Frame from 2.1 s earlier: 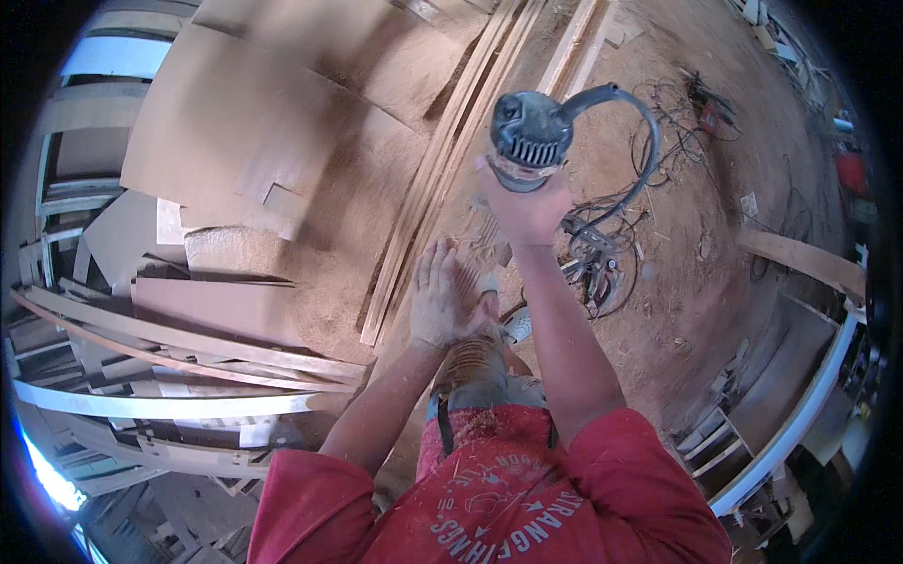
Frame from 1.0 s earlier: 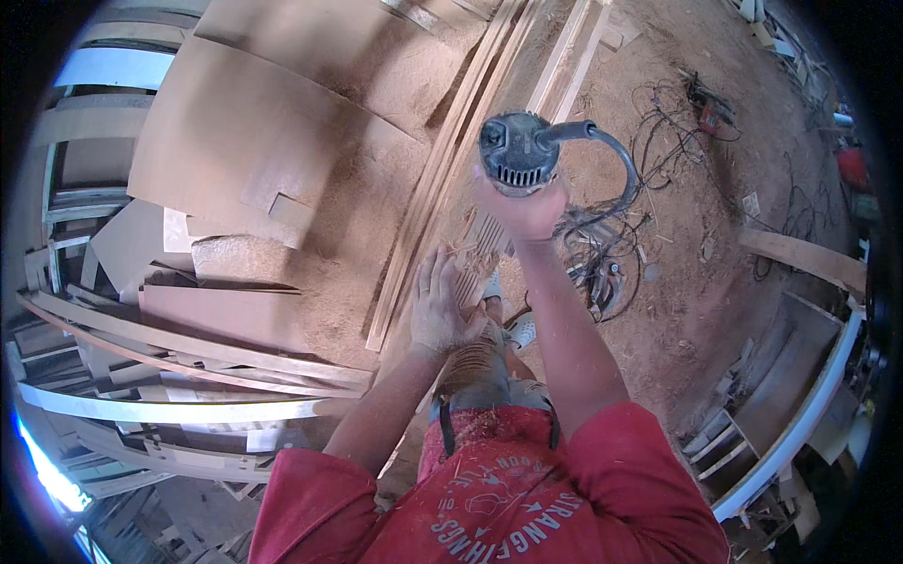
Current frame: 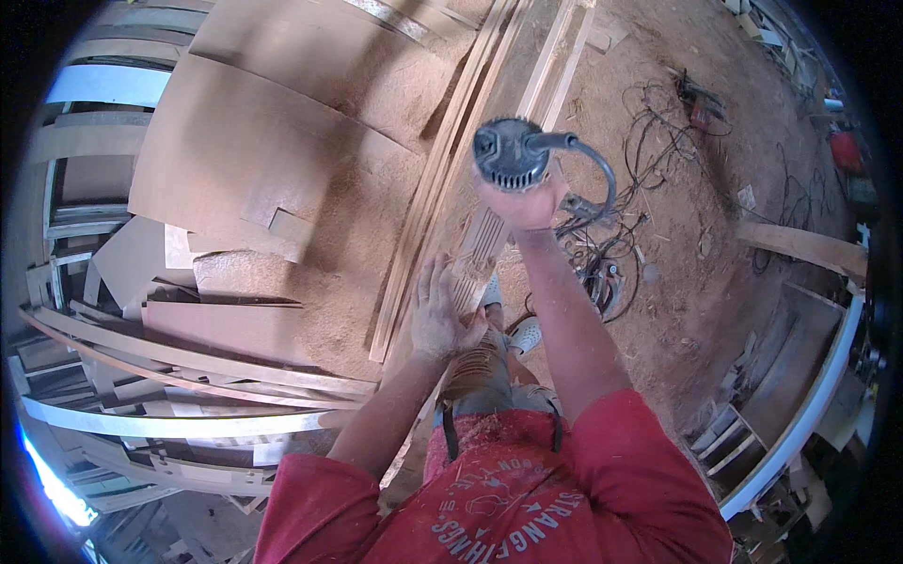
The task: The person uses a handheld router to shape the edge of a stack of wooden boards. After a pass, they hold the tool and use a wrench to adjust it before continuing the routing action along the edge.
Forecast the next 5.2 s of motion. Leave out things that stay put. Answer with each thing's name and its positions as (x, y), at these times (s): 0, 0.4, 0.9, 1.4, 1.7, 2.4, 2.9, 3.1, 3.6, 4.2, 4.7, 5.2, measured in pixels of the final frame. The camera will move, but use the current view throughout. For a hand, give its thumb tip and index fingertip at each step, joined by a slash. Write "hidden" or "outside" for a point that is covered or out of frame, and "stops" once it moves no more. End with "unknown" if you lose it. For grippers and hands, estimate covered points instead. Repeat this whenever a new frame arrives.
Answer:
gray corded handheld router: (514, 164) (519, 140) (514, 168) (496, 186) (495, 192) (487, 203) (521, 152) (518, 148) (486, 212) (498, 184) (474, 218) (499, 145)
stack of long wooden boards: (488, 233) (484, 237) (484, 239) (467, 260) (470, 259) (456, 269) (487, 239) (480, 247) (459, 273) (462, 272) (459, 283) (472, 258)
left hand: (474, 312)/(451, 263) (476, 306)/(446, 261) (478, 308)/(446, 262) (471, 304)/(444, 263) (470, 305)/(445, 267) (470, 303)/(430, 260) (476, 303)/(439, 257) (472, 301)/(431, 257) (474, 305)/(425, 257) (459, 297)/(445, 276) (441, 293)/(433, 273) (431, 332)/(415, 308)
right hand: (478, 162)/(509, 141) (474, 163)/(512, 160) (474, 168)/(506, 144) (456, 201)/(492, 191) (465, 195)/(492, 174) (451, 218)/(484, 195) (479, 161)/(514, 136) (466, 170)/(506, 159) (456, 217)/(486, 190) (454, 205)/(488, 194) (447, 220)/(485, 198) (471, 169)/(510, 159)

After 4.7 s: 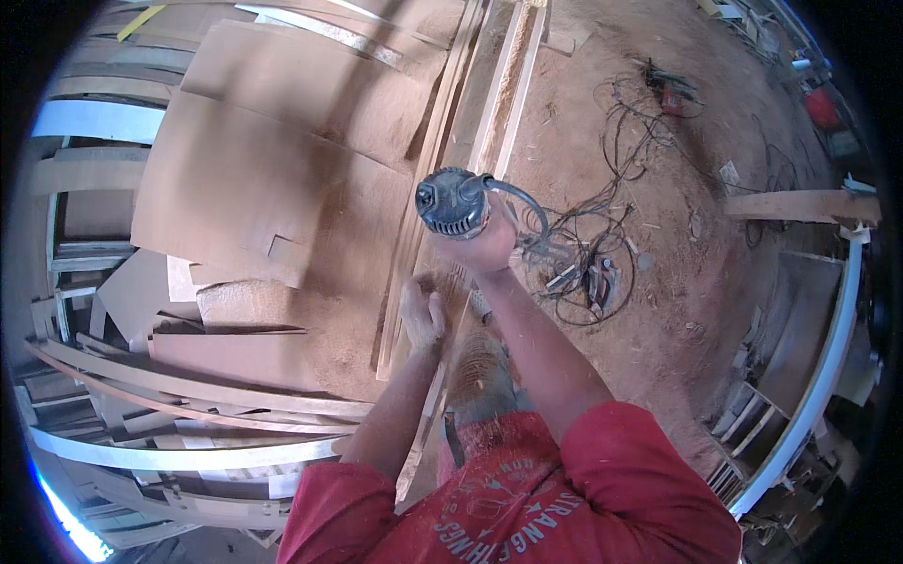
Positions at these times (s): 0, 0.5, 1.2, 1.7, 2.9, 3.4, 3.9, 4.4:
gray corded handheld router: (456, 210) (472, 142) (446, 228) (469, 160) (441, 262) (448, 253) (442, 275) (444, 260)
stack of long wooden boards: (451, 279) (462, 256) (443, 307) (459, 275) (444, 329) stops
left hand: (435, 289)/(427, 274) (430, 332)/(413, 310) (426, 340)/(415, 314) (450, 347)/(417, 314) (448, 380)/(416, 344) stops
right hand: (431, 215)/(464, 190) (449, 167)/(484, 155) (422, 247)/(457, 225) (442, 184)/(476, 162) (421, 275)/(454, 258) (417, 278)/(451, 259) (422, 282)/(453, 264) (412, 289)/(449, 268)

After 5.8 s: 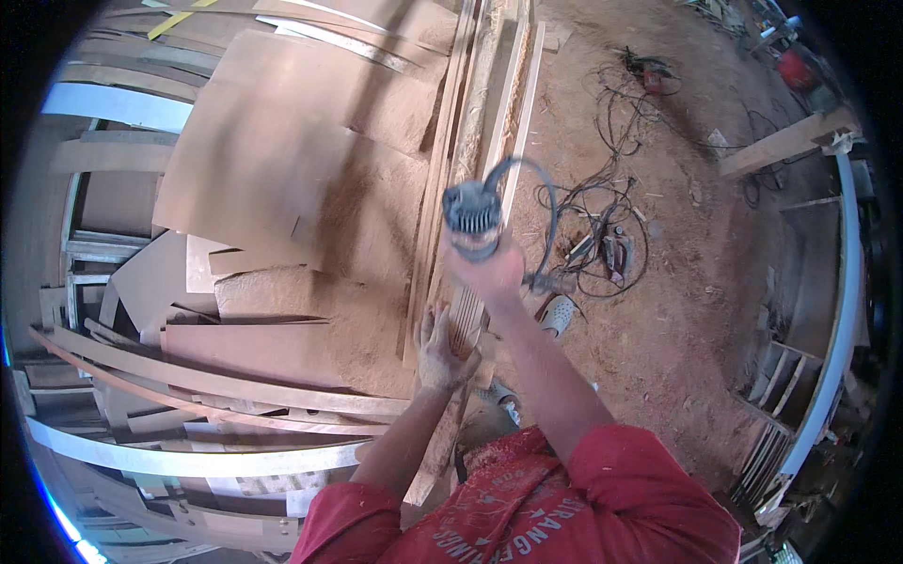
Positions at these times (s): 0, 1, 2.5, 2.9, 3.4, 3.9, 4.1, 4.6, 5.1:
gray corded handheld router: (473, 226) (494, 143) (511, 82) (527, 24) (529, 2) (520, 64) (512, 96) (491, 185) (516, 45)
stack of long wooden boards: (466, 303) (484, 255) (494, 215) (508, 197) (512, 182) (498, 199) (494, 202) (482, 254) (501, 187)
left hand: (476, 349)/(445, 306) (472, 354)/(445, 312) (476, 364)/(447, 325) (474, 375)/(444, 333) (474, 376)/(444, 331) (476, 372)/(445, 326) (476, 365)/(447, 320) (476, 363)/(446, 322) (473, 379)/(442, 335)
right hand: (448, 242)/(476, 228) (466, 170)/(495, 144) (482, 101)/(501, 86) (493, 40)/(513, 35) (501, 18)/(520, 12) (489, 82)/(506, 69) (482, 111)/(501, 93) (476, 177)/(479, 163) (494, 56)/(502, 44)

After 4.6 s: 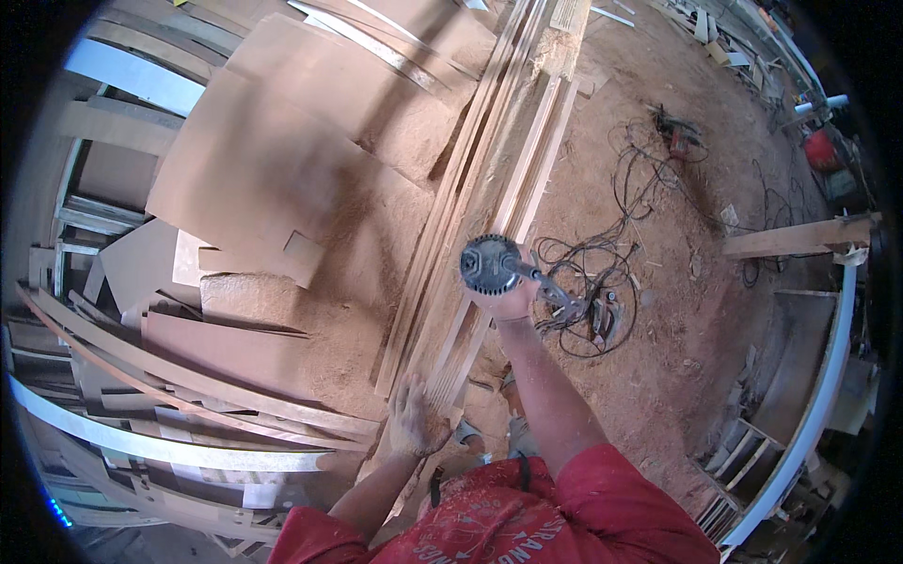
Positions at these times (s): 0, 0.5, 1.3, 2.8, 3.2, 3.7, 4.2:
gray corded handheld router: (492, 269) (554, 108) (571, 60) (479, 319) (464, 341) (512, 238) (465, 335)
stack of long wooden boards: (470, 321) (502, 249) (512, 236) (457, 365) (450, 378) (475, 330) (444, 389)
left hand: (445, 424)/(422, 383) (440, 436)/(416, 392) (442, 434)/(418, 391) (438, 399)/(424, 384) (427, 398)/(421, 393) stops
right hand: (479, 260)/(485, 239) (527, 118)/(539, 102) (540, 71)/(559, 64) (442, 327)/(471, 309) (432, 342)/(463, 324) (482, 254)/(500, 234) (429, 350)/(464, 334)

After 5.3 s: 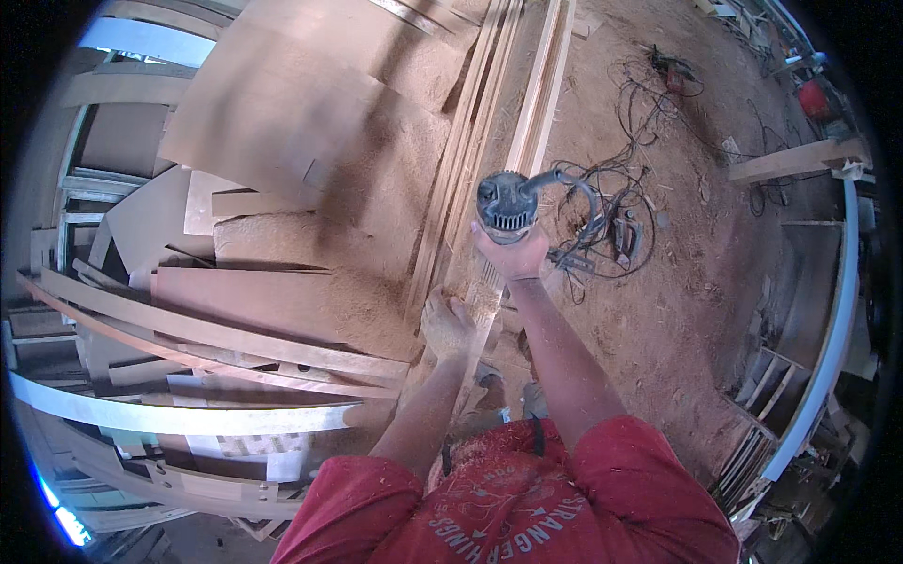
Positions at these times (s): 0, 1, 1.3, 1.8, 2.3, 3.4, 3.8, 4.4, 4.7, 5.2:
gray corded handheld router: (506, 211) (501, 221) (503, 199) (494, 227) (493, 211) (493, 199) (480, 246) (493, 204) (507, 159) (504, 200)
stack of long wooden boards: (488, 279) (485, 290) (491, 267) (478, 301) (484, 278) (480, 283) (469, 307) (483, 270) (494, 246) (484, 283)
left hand: (454, 300)/(439, 288) (453, 298)/(437, 286) (451, 296)/(436, 285) (451, 297)/(437, 285) (451, 296)/(435, 284) (450, 293)/(436, 281) (450, 292)/(436, 281) (449, 297)/(434, 285) (461, 296)/(442, 279) (483, 334)/(460, 288)
right hand: (476, 225)/(501, 209) (470, 235)/(500, 215) (475, 208)/(507, 186) (465, 243)/(495, 229) (470, 223)/(502, 199) (463, 225)/(495, 209) (459, 257)/(491, 233) (472, 209)/(499, 188) (484, 168)/(512, 146) (476, 218)/(507, 198)

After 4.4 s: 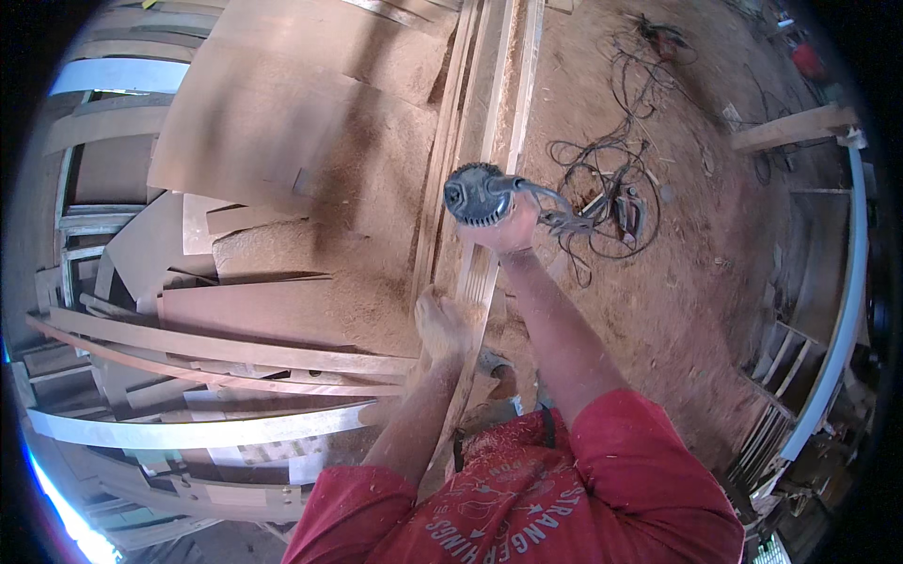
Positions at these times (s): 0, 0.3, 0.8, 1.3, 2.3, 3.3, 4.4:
gray corded handheld router: (478, 200) (489, 151) (488, 195) (478, 285) (519, 85) (493, 281) (486, 243)
stack of long wooden boards: (478, 266) (487, 241) (479, 281) (502, 227) (497, 227) (510, 213) (474, 316)
left hand: (445, 297)/(430, 286) (456, 296)/(436, 280) (482, 332)/(454, 288) (485, 347)/(460, 304) (485, 346)/(457, 304) (445, 325)/(432, 309) (454, 360)/(447, 351)
right hand: (456, 207)/(483, 183) (465, 163)/(494, 136) (459, 218)/(492, 193) (461, 283)/(488, 250) (490, 105)/(514, 90) (451, 296)/(477, 271) (451, 269)/(481, 251)

